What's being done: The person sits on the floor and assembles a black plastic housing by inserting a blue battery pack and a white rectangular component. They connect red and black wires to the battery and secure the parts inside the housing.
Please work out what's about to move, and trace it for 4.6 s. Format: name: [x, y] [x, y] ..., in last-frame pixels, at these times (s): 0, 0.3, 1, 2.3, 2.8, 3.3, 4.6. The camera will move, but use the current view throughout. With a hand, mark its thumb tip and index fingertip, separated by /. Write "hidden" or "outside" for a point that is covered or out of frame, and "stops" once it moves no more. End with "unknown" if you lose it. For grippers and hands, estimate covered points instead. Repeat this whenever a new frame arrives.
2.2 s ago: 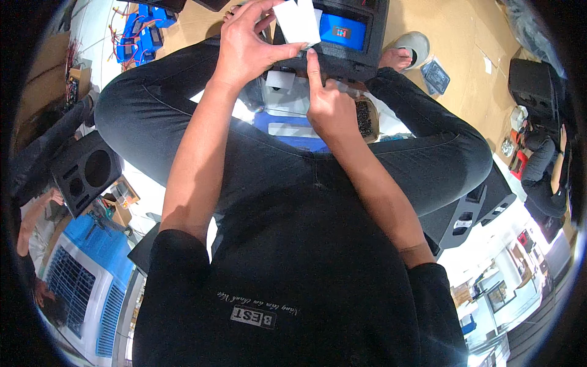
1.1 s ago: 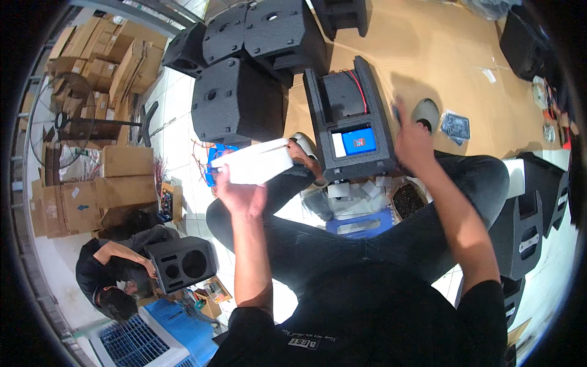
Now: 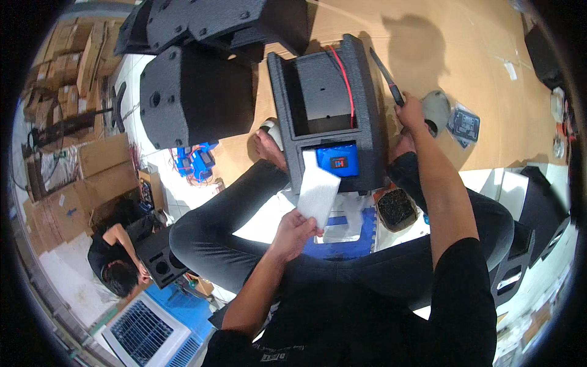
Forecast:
narrow white foam strip: [309, 174] [333, 185] [339, 144] [334, 137] [339, 139] [333, 138] [335, 135]
wide white foam block: [320, 195] [367, 205] stops
left hand: [313, 219]/[317, 212] [324, 210]/[333, 211] [344, 194]/[339, 178] [340, 164]/[328, 141] [343, 167]/[336, 142] [342, 166]/[339, 141] [323, 167]/[318, 145]
right hand: [397, 104]/[403, 92] [423, 97]/[425, 79] [363, 157]/[361, 148] [350, 155]/[343, 141] [347, 167]/[346, 144] [348, 164]/[346, 145] [348, 160]/[351, 146]

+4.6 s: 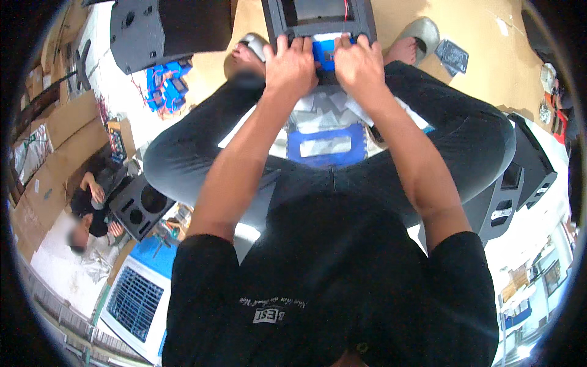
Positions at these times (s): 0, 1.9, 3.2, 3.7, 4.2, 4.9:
wide white foam block: [360, 110] [362, 110] [330, 49] [349, 46] [341, 47] [339, 56]
left hand: [313, 67]/[308, 44] [266, 48]/[254, 50] [310, 66]/[273, 42] [338, 69]/[340, 34] [327, 67]/[331, 35] [345, 75]/[341, 37]
right hand: [341, 58]/[343, 47] [370, 131]/[378, 102] [353, 64]/[333, 45] [371, 43]/[377, 16] [361, 41]/[368, 44] [358, 32]/[367, 31]

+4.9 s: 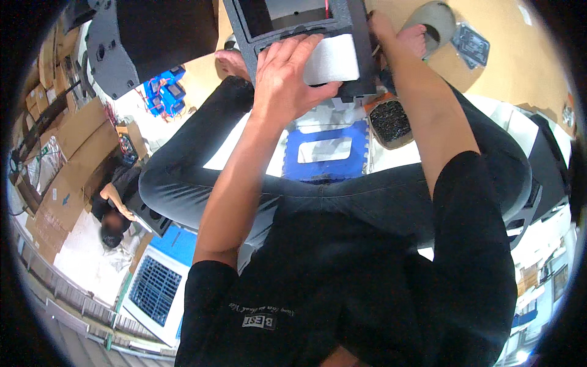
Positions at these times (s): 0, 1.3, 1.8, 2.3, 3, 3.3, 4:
long knife with black handle: hidden [361, 74] [362, 61] [360, 73] [354, 74] [356, 70] [355, 68]
wide white foam block: [323, 61] [335, 41] stops
left hand: [332, 83]/[321, 38] [345, 67]/[330, 26] [347, 66]/[332, 25] [341, 66]/[329, 27] [340, 67]/[328, 27] [339, 68]/[328, 24] [335, 65]/[327, 30]
right hand: [361, 17]/[371, 14] [362, 130]/[372, 122] [354, 113]/[374, 104] [352, 108]/[368, 106] [352, 113]/[365, 110] stops

